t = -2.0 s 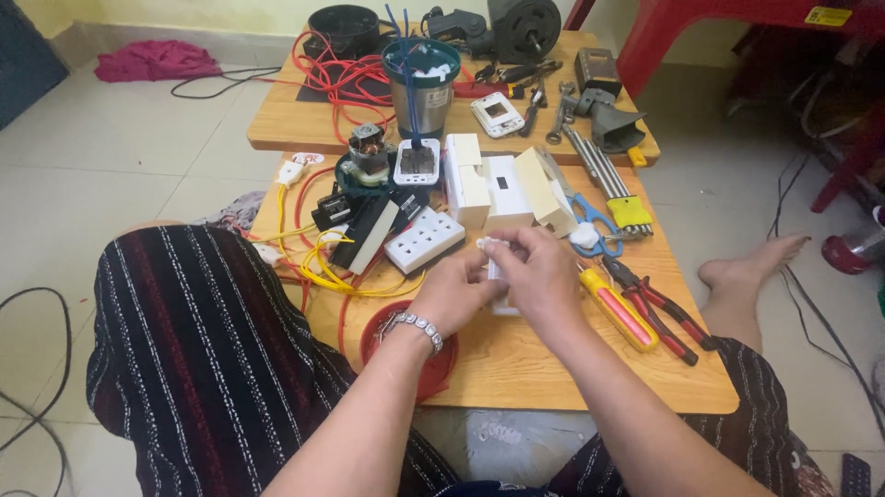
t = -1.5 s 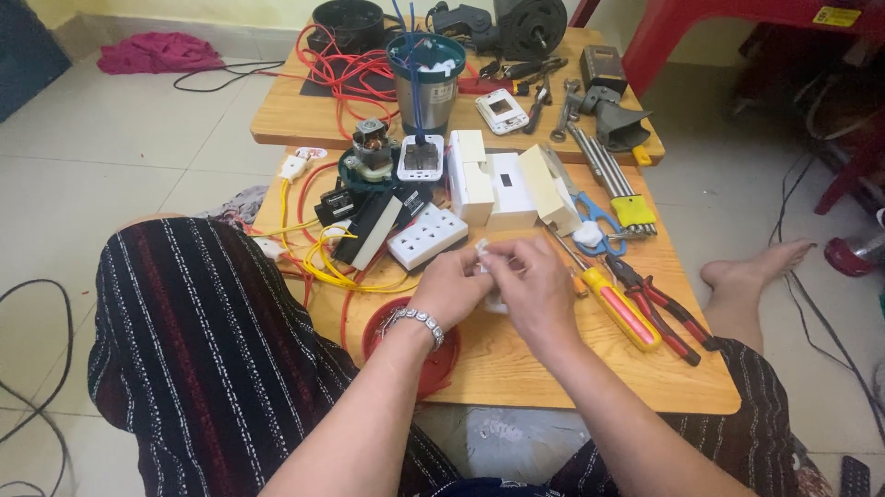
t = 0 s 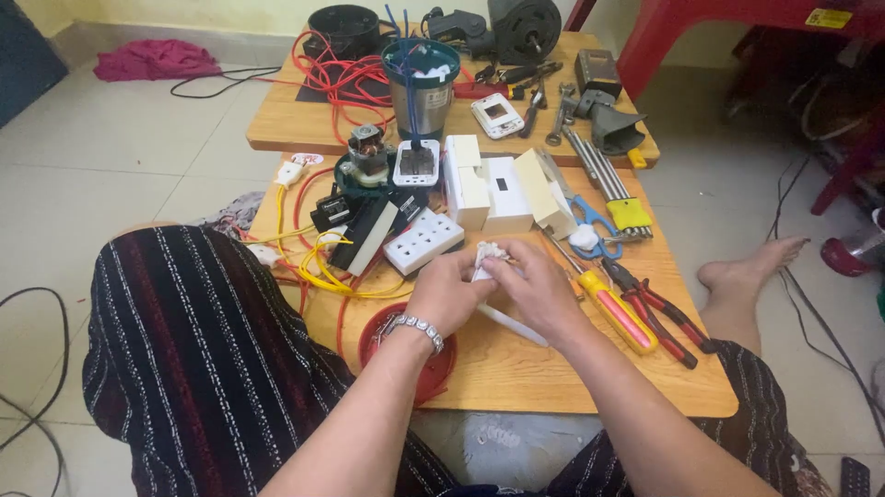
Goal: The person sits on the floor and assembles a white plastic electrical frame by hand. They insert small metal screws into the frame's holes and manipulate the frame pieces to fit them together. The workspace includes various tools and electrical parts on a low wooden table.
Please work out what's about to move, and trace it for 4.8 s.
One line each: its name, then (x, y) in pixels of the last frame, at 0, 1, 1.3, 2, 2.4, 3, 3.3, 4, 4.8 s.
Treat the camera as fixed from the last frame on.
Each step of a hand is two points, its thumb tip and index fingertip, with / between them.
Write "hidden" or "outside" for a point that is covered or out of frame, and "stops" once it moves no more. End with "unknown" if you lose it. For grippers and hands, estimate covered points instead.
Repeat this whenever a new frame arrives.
white rectangular plastic frame: (516, 301) (511, 295) (496, 293) (503, 268) (500, 266) (504, 265) (495, 264) (509, 261) (494, 261)
small crumpled white wipe: (487, 258) (519, 223) (471, 257) (537, 241) (535, 246) (469, 265) (529, 243) (549, 243) (513, 250)
left hand: (495, 283)/(488, 262) (489, 288)/(480, 269) (483, 263)/(480, 261) (476, 279)/(470, 262) (477, 284)/(465, 273) (468, 278)/(470, 264) (472, 283)/(468, 270) (479, 286)/(474, 271) (498, 256)/(493, 246)
right hand: (486, 267)/(486, 255) (521, 208)/(509, 226) (477, 248)/(474, 252) (537, 243)/(534, 230) (541, 251)/(536, 235) (473, 262)/(468, 253) (525, 246)/(526, 239) (554, 222)/(558, 218) (513, 236)/(513, 233)

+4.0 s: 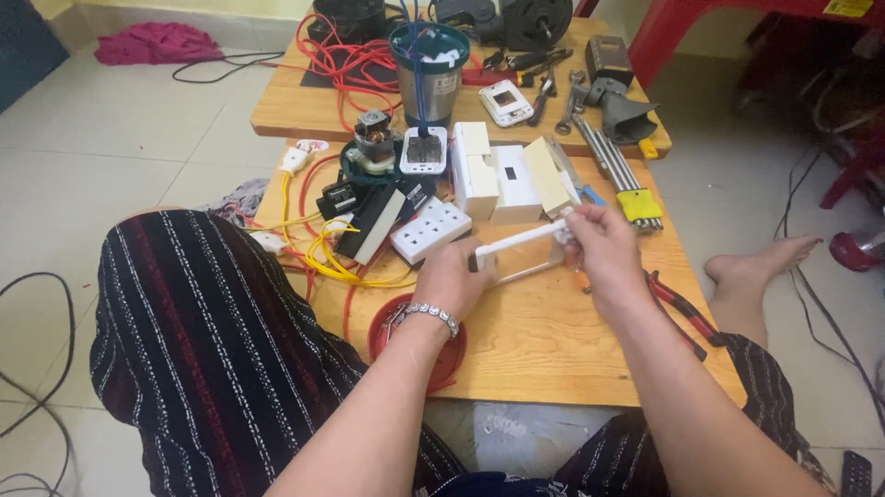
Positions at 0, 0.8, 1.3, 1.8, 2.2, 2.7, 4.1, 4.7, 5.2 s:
white rectangular plastic frame: (523, 253) (508, 251) (507, 247) (507, 247) (508, 245) (504, 247) (498, 265) (503, 261) (523, 229)
small crumpled white wipe: (564, 235) (527, 241) (516, 233) (530, 219) (525, 224) (521, 226) (503, 227) (526, 216) (543, 205)
left hand: (492, 277)/(486, 262) (513, 247)/(508, 237) (510, 246)/(507, 236) (509, 244)/(506, 232) (513, 245)/(508, 235) (507, 243)/(506, 237) (494, 230)/(506, 229) (482, 222)/(494, 219) (515, 240)/(524, 213)
right hand: (570, 213)/(574, 209) (528, 227)/(528, 224) (519, 218)/(517, 214) (544, 212)/(550, 198) (536, 226)/(537, 217) (532, 229)/(532, 222) (504, 228)/(506, 219) (526, 218)/(529, 212) (548, 205)/(547, 196)

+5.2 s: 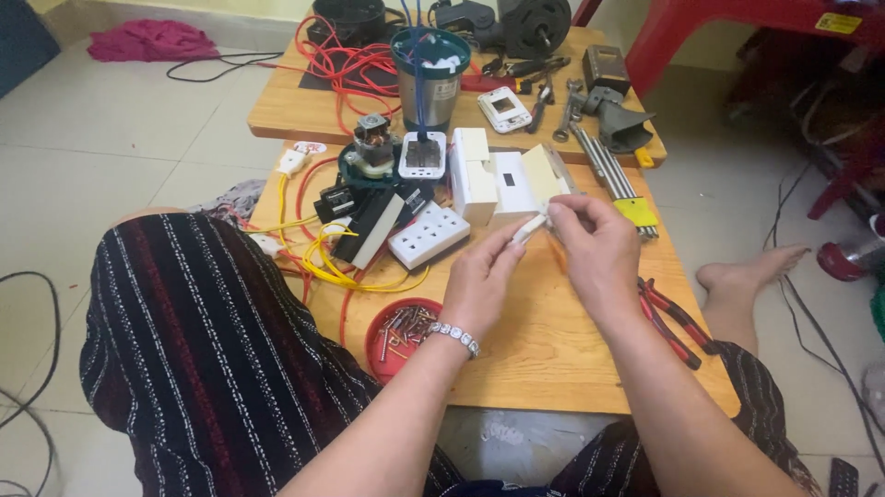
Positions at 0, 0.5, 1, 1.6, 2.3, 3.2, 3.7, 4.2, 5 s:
white rectangular plastic frame: (527, 237) (518, 233) (513, 235) (500, 251) (524, 249) (493, 258) (503, 270) (498, 274) (490, 277)
small crumpled white wipe: (548, 214) (537, 219) (533, 219) (496, 229) (536, 220) (494, 246) (496, 234) (492, 253) (483, 261)
left hand: (519, 249)/(528, 221) (504, 241)/(512, 225) (499, 240)/(508, 222) (492, 236)/(507, 224) (512, 262)/(511, 251) (498, 256)/(503, 254) (494, 236)/(504, 239) (482, 238)/(488, 243) (487, 244)/(490, 261)
right hand: (552, 214)/(551, 205) (540, 208)/(539, 209) (536, 211)/(538, 214) (508, 218)/(509, 225) (537, 214)/(538, 202) (496, 236)/(497, 230) (503, 223)/(503, 218) (497, 257)/(495, 242) (486, 265)/(484, 257)

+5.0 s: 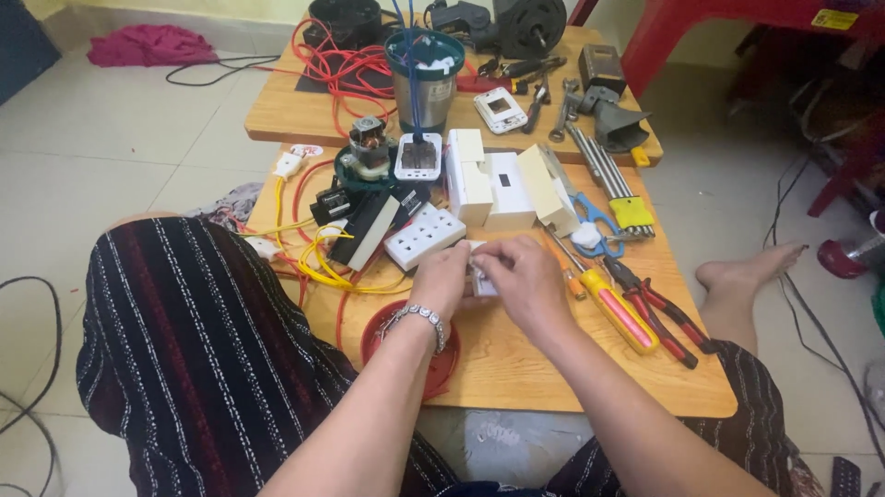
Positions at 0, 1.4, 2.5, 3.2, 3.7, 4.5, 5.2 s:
white rectangular plastic frame: (483, 275) (505, 273) (502, 271) (501, 271) (514, 286) (515, 301) (519, 296)
small crumpled white wipe: (476, 260) (522, 254) (511, 300) (505, 302) (530, 308) (489, 269) (499, 262)
left hand: (478, 242)/(483, 259) (517, 319)/(483, 260) (500, 317)/(481, 259) (499, 319)/(480, 258) (502, 319)/(502, 305) (507, 308)/(481, 264) (507, 313)/(480, 263)
right hand: (478, 264)/(477, 255) (524, 252)/(522, 245) (521, 304)/(516, 298) (516, 300)/(514, 300) (540, 305)/(534, 303) (497, 275)/(491, 269) (510, 266)/(505, 262)

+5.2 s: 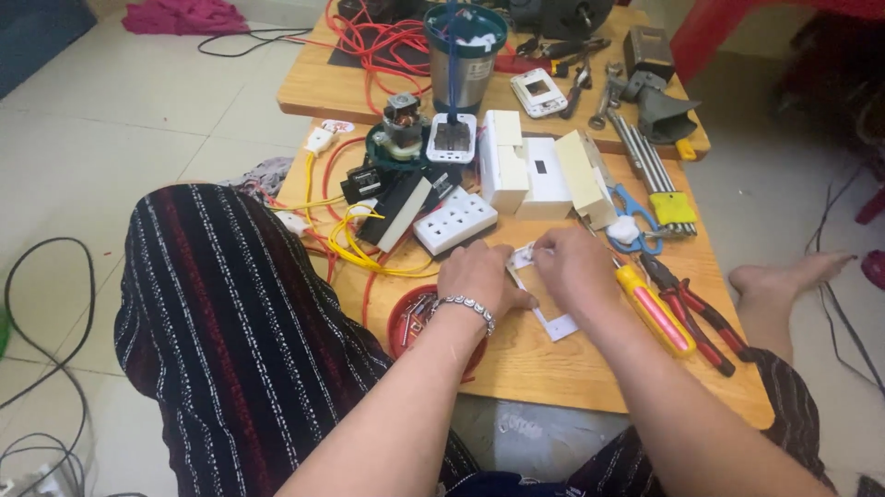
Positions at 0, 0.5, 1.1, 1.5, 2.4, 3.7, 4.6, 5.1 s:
small crumpled white wipe: (528, 253) (525, 249) (523, 257) (520, 259) (526, 257) hidden (523, 272) (550, 257)
right hand: (540, 258)/(535, 253) (539, 252)/(529, 244) (538, 264)/(534, 256) (531, 265)/(527, 258) (533, 263)/(529, 255) (565, 258)/(565, 252) (533, 271)/(527, 263) (532, 263)/(539, 246)

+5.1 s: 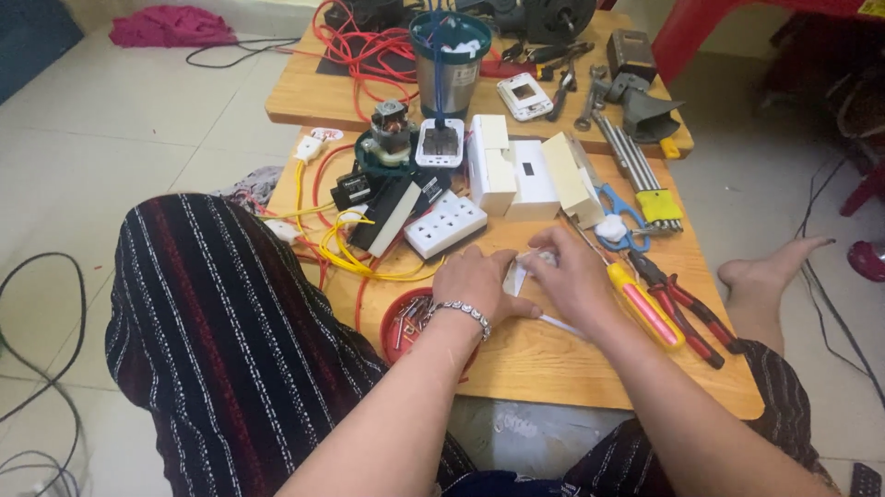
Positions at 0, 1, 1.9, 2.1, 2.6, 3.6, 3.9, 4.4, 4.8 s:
white rectangular plastic frame: (545, 294) (544, 298) (555, 314) (555, 314) (554, 314) (517, 267) (529, 231) (595, 188) (650, 154)
small crumpled white wipe: (539, 258) (520, 280) hidden hidden hidden (586, 298) hidden hidden hidden
left hand: (538, 311)/(509, 254) (534, 314)/(513, 250) (499, 248)/(494, 249) (499, 245)/(493, 245) (515, 282)/(501, 254) (479, 233)/(489, 236) (468, 193)/(485, 222) (507, 233)/(501, 240) (507, 223)/(503, 234)
right hand: (522, 265)/(529, 248) (524, 285)/(524, 281) (633, 258)/(618, 247) (627, 257)/(606, 247) (619, 240)/(600, 269) (577, 312)/(541, 269) (559, 271)/(552, 265) (616, 221)/(612, 217) (660, 182)/(672, 180)

